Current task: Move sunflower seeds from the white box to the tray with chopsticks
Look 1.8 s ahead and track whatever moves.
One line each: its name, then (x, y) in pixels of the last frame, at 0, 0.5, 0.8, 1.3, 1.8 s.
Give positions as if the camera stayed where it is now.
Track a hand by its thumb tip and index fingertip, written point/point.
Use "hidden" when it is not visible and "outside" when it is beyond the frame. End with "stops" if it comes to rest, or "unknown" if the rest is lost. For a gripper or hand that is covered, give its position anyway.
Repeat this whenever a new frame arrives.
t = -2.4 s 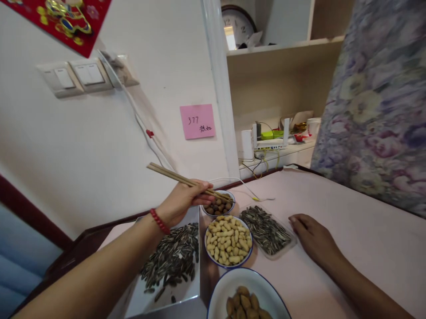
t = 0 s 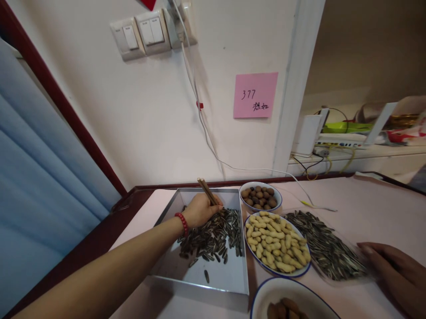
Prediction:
pair of wooden chopsticks: (211, 197) (208, 193) (206, 192) (197, 184) (245, 162)
left hand: (221, 207)/(223, 209) (222, 205)/(221, 207) (222, 203)/(218, 204) (216, 191)/(213, 193) (273, 173)/(271, 174)
right hand: (364, 249)/(360, 249) (363, 250)/(360, 251) (363, 249)/(359, 250) (362, 246)/(356, 247) (364, 241)/(353, 243)

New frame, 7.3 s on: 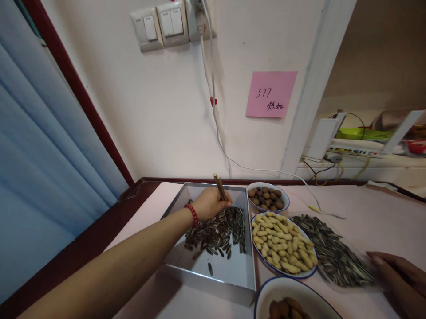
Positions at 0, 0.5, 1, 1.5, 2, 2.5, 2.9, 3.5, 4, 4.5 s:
pair of wooden chopsticks: (222, 191) (222, 194) (214, 187) (205, 175) (287, 171) (293, 172) (194, 176) (200, 191) (196, 193) (195, 194)
left hand: (230, 204)/(232, 206) (229, 204)/(231, 206) (227, 196)/(226, 198) (221, 183)/(219, 185) (310, 183)/(309, 185) (330, 186)/(322, 190) (220, 190)/(218, 189) (217, 207)/(216, 208) (213, 207)/(212, 207) (213, 209)/(214, 209)

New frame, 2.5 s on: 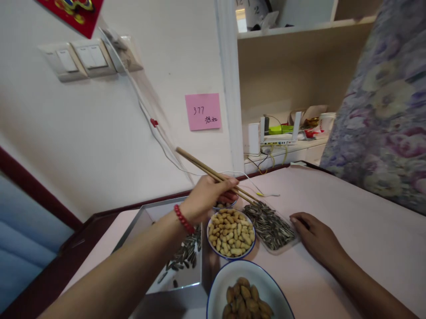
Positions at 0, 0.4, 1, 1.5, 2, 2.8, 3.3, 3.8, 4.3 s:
pair of wooden chopsticks: (218, 177) (138, 203) (155, 214) (150, 217) (149, 219) (152, 221) (158, 222) stops
left hand: (239, 182)/(239, 185) (165, 209)/(167, 208) (174, 225)/(175, 226) (170, 226)/(170, 227) (169, 228)/(171, 228) (171, 229)/(174, 229) (177, 230)/(180, 229) (175, 231)/(178, 228) (174, 232)/(178, 229)

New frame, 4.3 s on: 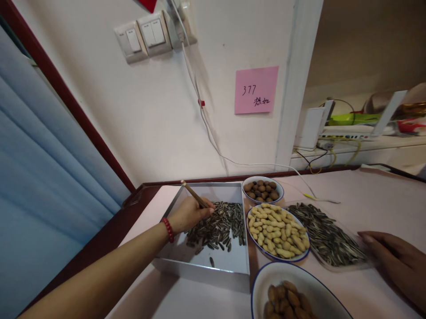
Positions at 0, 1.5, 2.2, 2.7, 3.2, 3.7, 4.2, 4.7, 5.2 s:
pair of wooden chopsticks: (198, 199) (199, 169) (271, 165) (191, 182) (200, 191) (201, 193) (202, 193) (192, 186) (241, 155)
left hand: (213, 211)/(215, 209) (225, 179)/(225, 180) (317, 182)/(306, 181) (214, 199)/(213, 198) (215, 204)/(216, 205) (217, 206)/(218, 207) (216, 204)/(215, 208) (214, 196)/(211, 198) (274, 166)/(271, 169)

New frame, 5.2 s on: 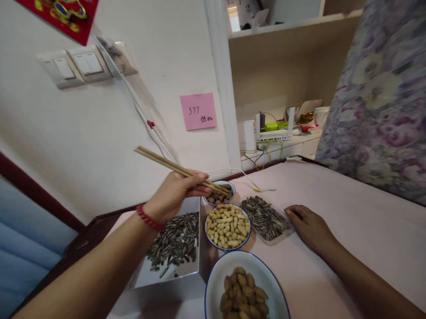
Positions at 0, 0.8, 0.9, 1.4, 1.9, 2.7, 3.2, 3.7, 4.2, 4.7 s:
pair of wooden chopsticks: (182, 171) (133, 189) (134, 199) (161, 205) (156, 207) (159, 209) (159, 206) (157, 206) (153, 207) (142, 195)
left hand: (207, 176)/(209, 178) (166, 193)/(168, 194) (163, 204)/(163, 205) (177, 214)/(178, 215) (172, 213)/(173, 215) (172, 214)/(175, 214) (173, 213)/(173, 217) (172, 213)/(172, 217) (172, 209)/(171, 213) (164, 198)/(167, 197)

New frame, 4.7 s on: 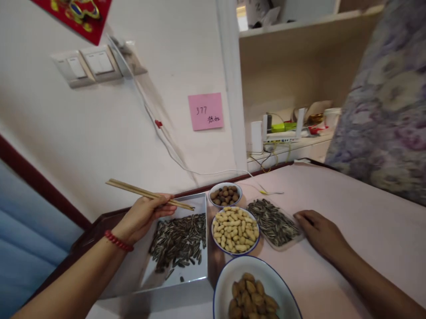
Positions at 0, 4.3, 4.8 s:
pair of wooden chopsticks: (150, 195) (162, 211) (164, 213)
left hand: (172, 198)/(174, 197) (176, 219)/(176, 220) (178, 221)/(178, 223)

